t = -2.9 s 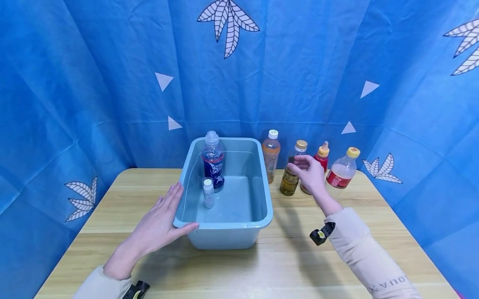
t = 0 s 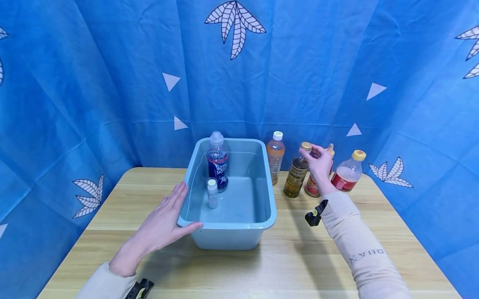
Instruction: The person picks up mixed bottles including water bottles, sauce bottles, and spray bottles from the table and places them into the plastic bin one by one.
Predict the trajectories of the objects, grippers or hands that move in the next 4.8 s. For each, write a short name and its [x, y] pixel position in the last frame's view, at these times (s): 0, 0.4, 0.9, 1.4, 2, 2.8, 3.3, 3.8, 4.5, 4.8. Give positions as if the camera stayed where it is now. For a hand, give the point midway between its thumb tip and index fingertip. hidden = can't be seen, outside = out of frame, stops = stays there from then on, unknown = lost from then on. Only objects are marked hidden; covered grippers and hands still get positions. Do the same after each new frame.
gold-capped bottle of yellow oil: [297, 174] [297, 174] [298, 174] [299, 175] [296, 173] [294, 170] [293, 166] [283, 162] [257, 170] [246, 177]
right hand: [302, 147] [302, 147] [303, 148] [305, 147] [303, 143] [300, 132] [301, 120] [288, 115] [259, 125] [247, 135]

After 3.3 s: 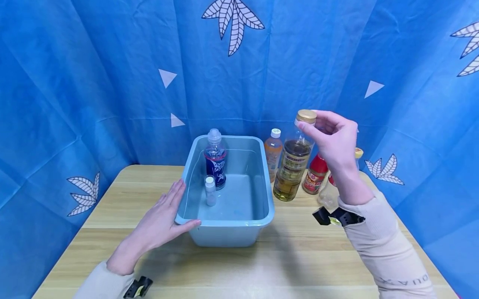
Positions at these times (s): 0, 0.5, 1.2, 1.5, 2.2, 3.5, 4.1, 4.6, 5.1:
gold-capped bottle of yellow oil: [293, 163] [283, 159] [257, 168] [246, 174] [226, 187] [208, 197] stops
right hand: [301, 117] [288, 112] [259, 122] [246, 132] [220, 155] [200, 171] [199, 176] [197, 177] [198, 172]

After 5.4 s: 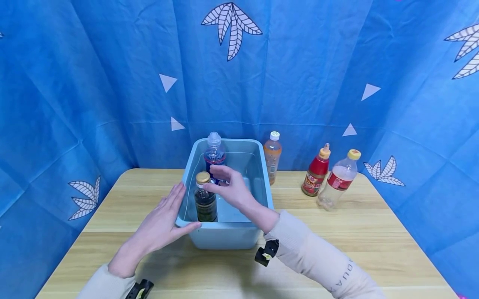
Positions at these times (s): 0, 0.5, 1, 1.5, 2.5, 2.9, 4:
right hand: [203, 175] [218, 175] [236, 176] [253, 170] [275, 150] [276, 145] [275, 136]

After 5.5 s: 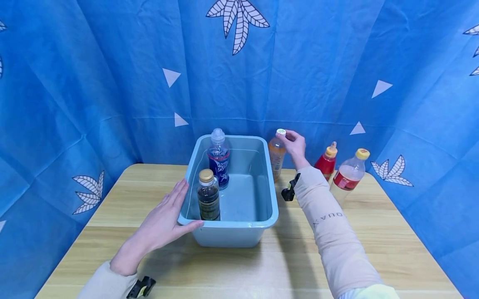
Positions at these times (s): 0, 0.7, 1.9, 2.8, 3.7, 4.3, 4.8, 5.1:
white-capped bottle with orange label: [277, 155] [280, 155] [286, 143] [283, 122] [264, 119] [252, 127] [247, 139] [246, 146]
right hand: [277, 133] [283, 131] [290, 112] [286, 86] [266, 82] [258, 94] [248, 107] [248, 116]

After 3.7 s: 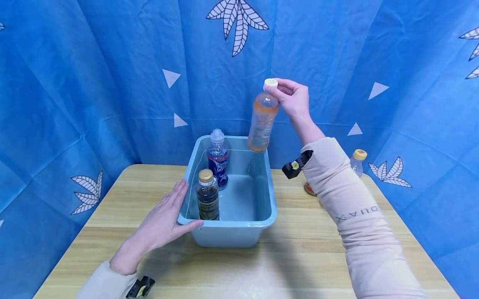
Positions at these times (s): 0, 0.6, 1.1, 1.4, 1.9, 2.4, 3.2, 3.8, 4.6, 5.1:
white-capped bottle with orange label: [263, 119] [251, 128] [246, 139] [245, 147] [245, 155] [245, 161] stops
right hand: [265, 83] [257, 95] [248, 108] [247, 117] [246, 126] [246, 134] [244, 136] [243, 138] [244, 130] [246, 123]

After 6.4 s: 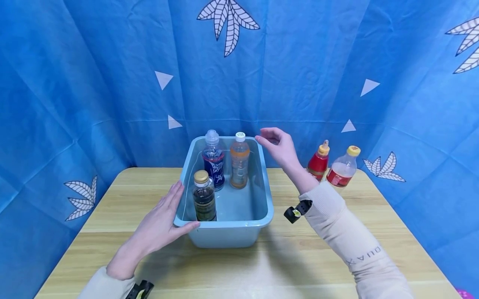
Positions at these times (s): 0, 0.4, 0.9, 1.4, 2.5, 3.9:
right hand: [256, 134] [267, 145] [281, 156] [295, 164] [329, 170] [356, 152]

